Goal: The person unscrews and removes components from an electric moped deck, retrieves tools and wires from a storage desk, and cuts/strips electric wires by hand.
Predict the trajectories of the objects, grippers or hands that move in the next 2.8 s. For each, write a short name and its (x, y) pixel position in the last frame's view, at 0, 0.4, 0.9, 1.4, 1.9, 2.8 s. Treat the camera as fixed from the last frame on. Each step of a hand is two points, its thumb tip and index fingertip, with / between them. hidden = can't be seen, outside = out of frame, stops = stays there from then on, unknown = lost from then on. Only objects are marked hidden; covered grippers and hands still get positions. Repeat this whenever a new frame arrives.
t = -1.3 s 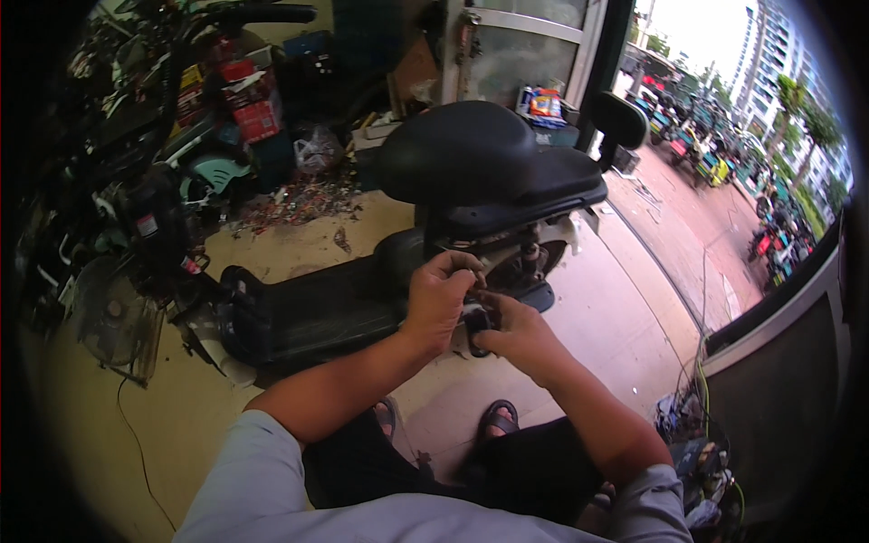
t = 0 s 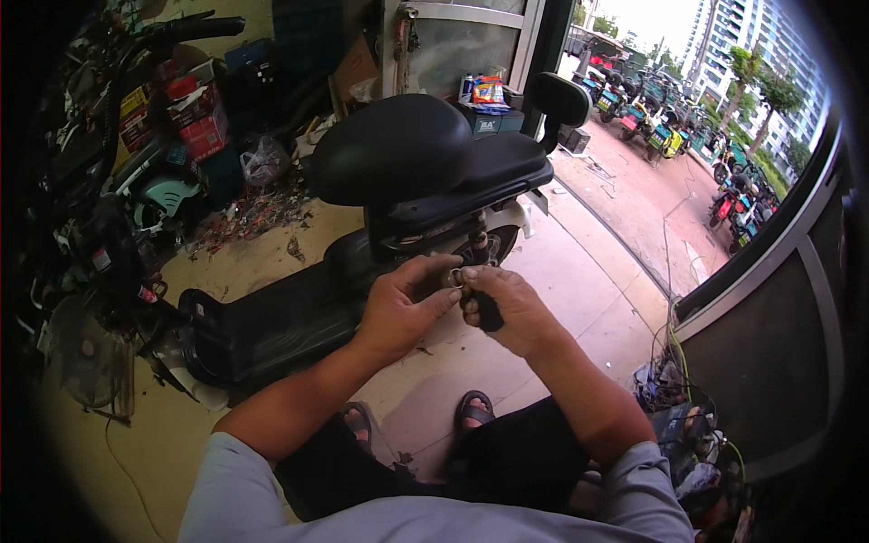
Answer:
keys on ring with black remote fob: (475, 297) (474, 303) (479, 302) (469, 295) (461, 300) (455, 288)
left hand: (458, 295)/(459, 269) (461, 299)/(458, 271) (455, 305)/(459, 276) (451, 309)/(455, 282) (444, 298)/(452, 288) (430, 297)/(443, 281)
right hand: (470, 272)/(461, 280) (462, 282)/(453, 285) (468, 289)/(463, 293) (461, 292)/(456, 298) (454, 305)/(457, 296) (454, 289)/(453, 286)

